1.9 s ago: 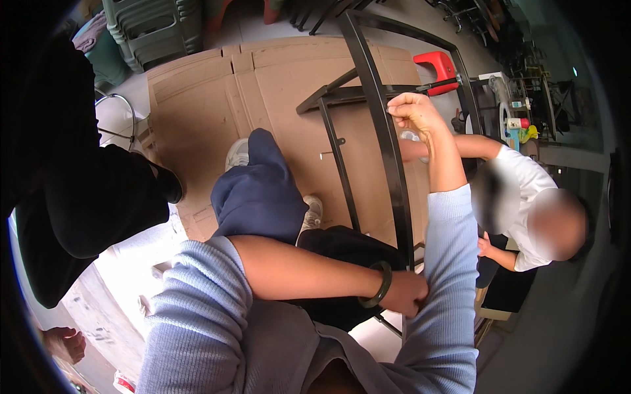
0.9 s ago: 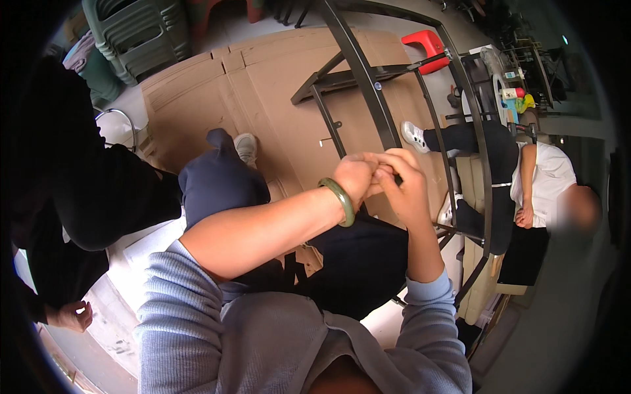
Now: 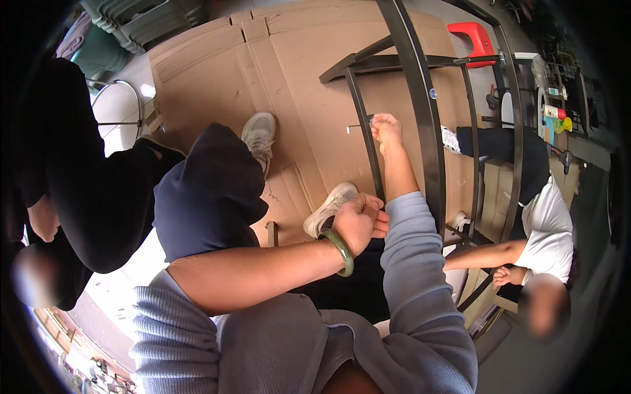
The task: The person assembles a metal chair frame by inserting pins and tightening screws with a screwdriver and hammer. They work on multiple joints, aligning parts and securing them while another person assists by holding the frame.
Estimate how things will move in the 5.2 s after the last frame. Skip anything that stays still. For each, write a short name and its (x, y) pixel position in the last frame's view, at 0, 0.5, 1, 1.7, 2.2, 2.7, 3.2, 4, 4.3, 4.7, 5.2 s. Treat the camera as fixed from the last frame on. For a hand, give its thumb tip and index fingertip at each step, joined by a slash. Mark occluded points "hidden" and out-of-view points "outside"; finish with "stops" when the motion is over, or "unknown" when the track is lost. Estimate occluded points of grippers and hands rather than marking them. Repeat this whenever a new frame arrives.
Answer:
left hand: (374, 200)/(383, 206) (379, 209)/(388, 213) (382, 218)/(389, 221) (386, 220)/(394, 224) (391, 224)/(398, 228) (398, 233)/(406, 237) (407, 199)/(411, 205) (426, 312)/(427, 312) (406, 326)/(408, 327) (398, 334)/(397, 337) (398, 337)/(398, 341)
right hand: (374, 118)/(375, 114) (378, 116)/(379, 114) (378, 115)/(379, 113) (375, 118)/(376, 114) (375, 117)/(376, 115) (371, 116)/(373, 116) (394, 134)/(391, 135) (423, 315)/(432, 310) (424, 324)/(427, 323) (425, 316)/(426, 315) (424, 317)/(425, 318)

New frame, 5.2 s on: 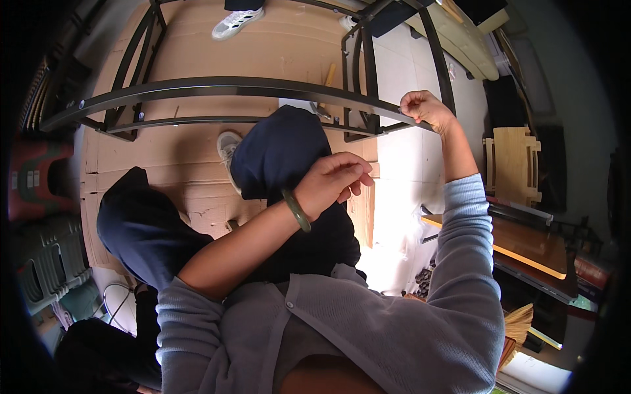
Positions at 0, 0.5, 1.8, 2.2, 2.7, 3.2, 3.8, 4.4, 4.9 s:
small clear suction pad: hidden hidden (368, 135) (396, 120) (426, 107) (458, 95) (450, 92) stops
left hand: (359, 168)/(370, 170) (366, 167)/(375, 171) (343, 88)/(386, 100) (390, 107)/(397, 109) (366, 113)/(373, 109) (363, 128)/(372, 131) (361, 132)/(370, 134) (366, 133)/(377, 135) (381, 133)/(389, 132)
right hand: (401, 110)/(403, 109) (402, 111)/(404, 109) (376, 139)/(378, 133) (395, 125)/(402, 117) (428, 109)/(433, 104) (457, 94)/(461, 92) (449, 89)/(449, 87) stops

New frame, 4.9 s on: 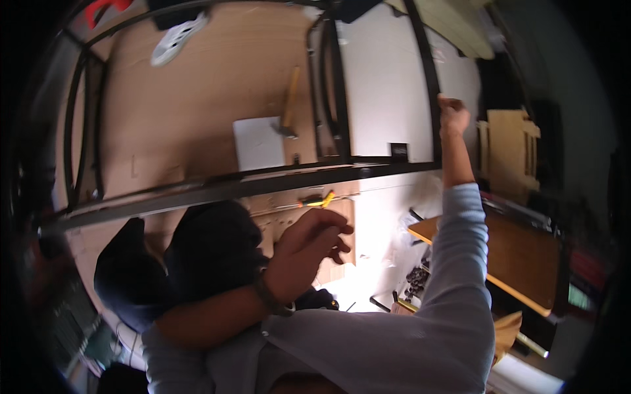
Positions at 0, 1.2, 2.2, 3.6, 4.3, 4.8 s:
small clear suction pad: hidden hidden hidden hidden (30, 242) (82, 178)
left hand: (333, 232)/(345, 225) (245, 216)/(262, 198) (64, 219)/(66, 195) (37, 277)/(34, 269) (30, 244)/(30, 239) (84, 182)/(79, 174)
right hand: (440, 91)/(444, 96) (256, 98)/(256, 99) (106, 130)/(103, 125) unknown

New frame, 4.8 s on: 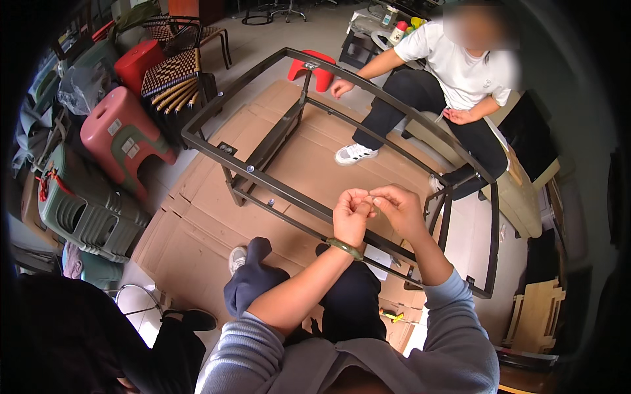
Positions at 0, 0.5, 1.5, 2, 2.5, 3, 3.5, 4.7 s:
small clear suction pad: (371, 196) (461, 231) (497, 215) (498, 215) (498, 214) hidden hidden hidden
left hand: (367, 198)/(367, 192) (362, 206)/(357, 201) (354, 217)/(350, 218) unknown
right hand: (377, 198)/(375, 194) (461, 236)/(462, 232) (497, 213)/(498, 212) (498, 211)/(497, 212) (496, 210)/(493, 213) (469, 200)/(468, 200) (390, 235)/(391, 241) (356, 275)/(359, 268)

